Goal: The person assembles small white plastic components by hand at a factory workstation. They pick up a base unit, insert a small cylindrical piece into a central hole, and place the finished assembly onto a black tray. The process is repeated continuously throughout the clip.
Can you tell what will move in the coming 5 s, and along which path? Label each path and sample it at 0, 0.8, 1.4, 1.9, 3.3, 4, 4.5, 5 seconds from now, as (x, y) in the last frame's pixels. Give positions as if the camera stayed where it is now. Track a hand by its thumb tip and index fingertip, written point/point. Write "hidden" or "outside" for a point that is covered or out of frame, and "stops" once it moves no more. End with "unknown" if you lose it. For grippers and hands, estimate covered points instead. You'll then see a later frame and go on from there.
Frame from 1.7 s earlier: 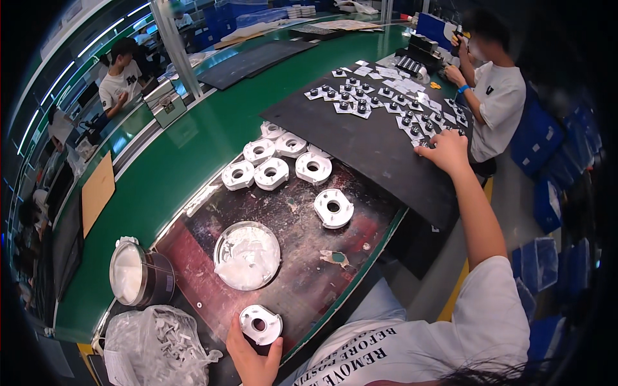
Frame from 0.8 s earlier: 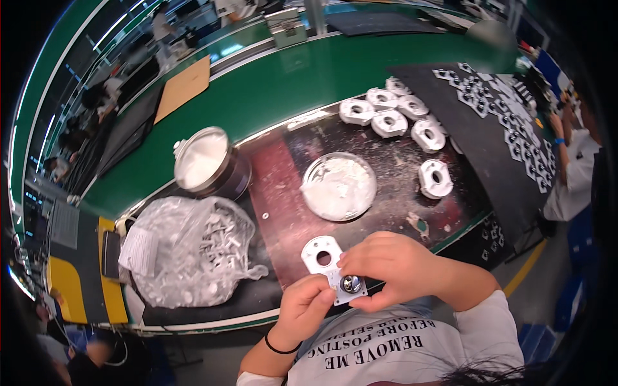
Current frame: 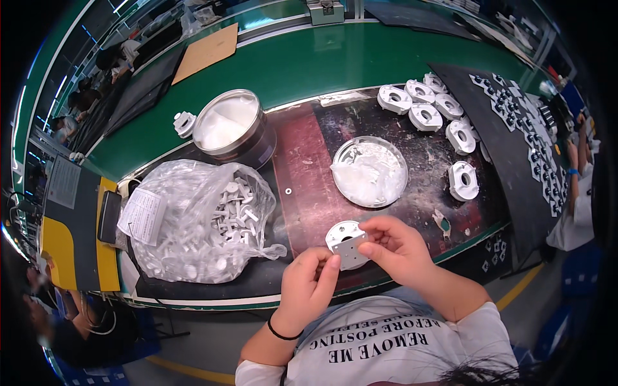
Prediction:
square plate with black knob: (351, 251) (342, 237) (344, 243) (345, 243) (351, 239) stops
left hand: (334, 257)/(333, 261) (351, 265)/(315, 221) (356, 269)/(325, 219) (356, 268)/(328, 219) (355, 270)/(330, 221) (356, 268)/(330, 219) (328, 263)/(305, 224) (243, 210)/(240, 198)
right hand: (362, 253)/(357, 232) (353, 258)/(343, 221) (358, 257)/(350, 225) (363, 260)/(353, 234) (366, 260)/(355, 233) (366, 256)/(353, 231) (392, 263)/(392, 225) (423, 249)/(423, 234)

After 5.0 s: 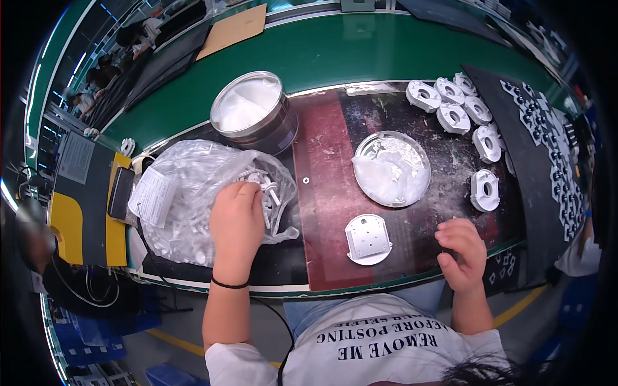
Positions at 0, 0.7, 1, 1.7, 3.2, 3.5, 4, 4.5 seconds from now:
white round plastic base: (368, 239) (368, 239) (368, 239) (368, 239) (368, 239) (367, 241) (368, 244) (383, 264)
square plate with black knob: (369, 239) (369, 239) (369, 239) (369, 239) (369, 239) (367, 240) (369, 243) (385, 263)
white flat-headed plastic pin: hidden (383, 227) (425, 189) (425, 190) (385, 231) (377, 229) (407, 222) (400, 231)
left hand: (258, 195)/(255, 183) (372, 257)/(388, 239) (345, 248)/(347, 234) (337, 246)/(337, 235) (348, 261)/(346, 236) (369, 273)/(344, 217) (370, 268)/(348, 206) (380, 279)/(369, 223)
right hand: (437, 257)/(439, 241) (399, 234)/(401, 221) (433, 195)/(435, 188) (433, 195)/(435, 190) (399, 235)/(389, 226) (388, 232)/(382, 223) (406, 235)/(397, 219) (390, 244)/(385, 232)

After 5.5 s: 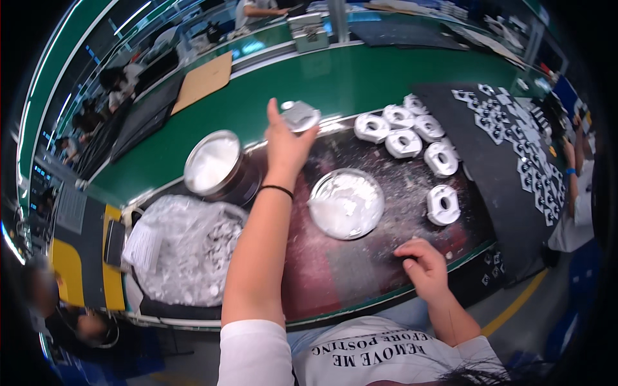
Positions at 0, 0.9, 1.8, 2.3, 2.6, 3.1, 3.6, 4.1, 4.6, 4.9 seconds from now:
white round plastic base: (300, 119) (248, 131) stops
square plate with black knob: (300, 114) (247, 127) stops
white flat-headed plastic pin: (288, 106) (240, 120) stops
white round plastic base: (443, 205) (443, 205) (443, 205) (443, 205) (449, 214) (372, 275) (322, 282) stops
square plate with black knob: hidden hidden (497, 210) (408, 271) (446, 285) (456, 283) (365, 298) (323, 299) (323, 283) (325, 284)
left hand: (318, 132)/(272, 102) (337, 220)/(372, 148) (229, 279)/(227, 267) (337, 212)/(342, 198) (447, 227)/(454, 194) (371, 292)/(385, 264) (339, 307)/(344, 296) (319, 304)/(314, 297) (329, 308)/(295, 261) (335, 306)/(307, 259)
right hand: (405, 264)/(399, 254) (498, 239)/(500, 225) (499, 223)/(510, 184) (409, 290)/(417, 242) (443, 307)/(454, 256) (455, 306)/(466, 252) (372, 315)/(366, 266) (340, 310)/(329, 295) (336, 296)/(325, 278) (339, 298)/(328, 281)

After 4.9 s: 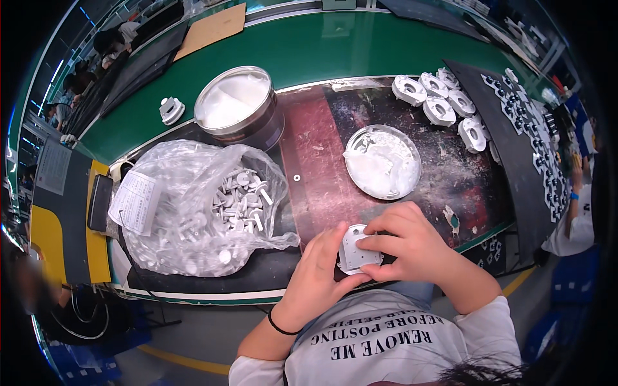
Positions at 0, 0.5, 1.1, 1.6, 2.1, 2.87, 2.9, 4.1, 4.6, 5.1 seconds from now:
white flat-headed plastic pin: hidden hidden hidden hidden hidden (395, 200) (404, 195) (416, 177) (380, 215) (363, 218)
left hand: (363, 277)/(343, 220) (365, 276)/(344, 221) (364, 276)/(344, 224) (343, 271)/(321, 226) (247, 205)/(242, 191) (352, 266)/(343, 219) (349, 266)/(339, 220) (326, 266)/(317, 233) (361, 280)/(334, 219) (367, 274)/(336, 208)
right hand: (371, 268)/(364, 247) (371, 268)/(363, 247) (372, 270)/(364, 249) (401, 268)/(409, 233) (427, 252)/(431, 236) (413, 207)/(415, 199) (417, 199)/(419, 191) (427, 183)/(420, 181) (386, 225)/(375, 214) (361, 230)/(354, 223)

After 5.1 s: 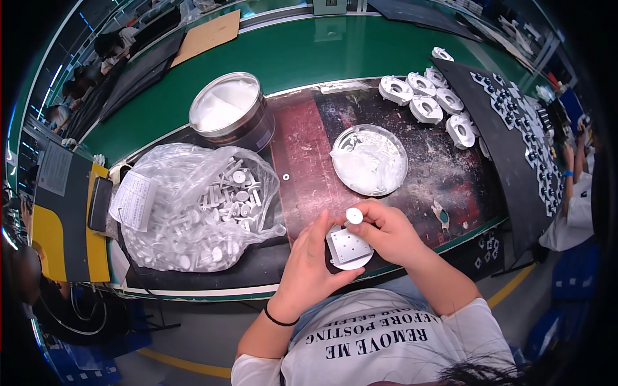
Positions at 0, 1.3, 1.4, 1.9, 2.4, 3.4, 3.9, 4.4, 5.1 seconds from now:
white round plastic base: (350, 247) (292, 71) (289, 77) (275, 85) stops
square plate with black knob: (351, 246) (292, 67) (288, 74) (274, 80) stops
white flat-headed plastic pin: (354, 216) (279, 63) (277, 69) (265, 74) stops
white round plastic base: (442, 55) (442, 55) (442, 55) (442, 55) (385, 50) (380, 236) (354, 247) (353, 241) (361, 242)
square plate with black knob: hidden hidden hidden hidden hidden hidden hidden (539, 191) (426, 247)
left hand: (357, 270)/(323, 204) (316, 75)/(275, 50) (313, 80)/(269, 57) (343, 180)/(340, 120) (331, 208)/(339, 178) (360, 271)/(343, 215) (343, 270)/(319, 218) (337, 263)/(312, 209) (347, 268)/(329, 217)
right hand: (350, 226)/(343, 220) (420, 236)/(419, 228) (420, 237)/(419, 229) (435, 187)/(432, 172) (376, 65)/(379, 61) (378, 249)/(374, 227) (481, 241)/(480, 221) (533, 190)/(549, 187) (431, 273)/(435, 207)

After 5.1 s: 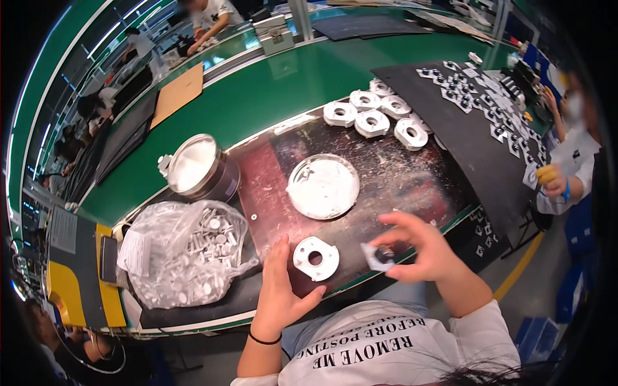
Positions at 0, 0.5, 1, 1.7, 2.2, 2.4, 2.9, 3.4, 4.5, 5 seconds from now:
square plate with black knob: (380, 256) (318, 263) (297, 260) (314, 262) (308, 259) stops
left hand: (320, 287)/(289, 245) (310, 274)/(302, 271) (294, 267)/(285, 261) (333, 280)/(295, 238) unknown
right hand: (391, 278)/(383, 216) (336, 281)/(318, 231) (316, 258)/(298, 244) (337, 269)/(312, 251) (334, 270)/(319, 258) (337, 269)/(321, 259) (340, 268)/(322, 262) (341, 269)/(324, 264) (332, 286)/(321, 258) (355, 271)/(367, 233)

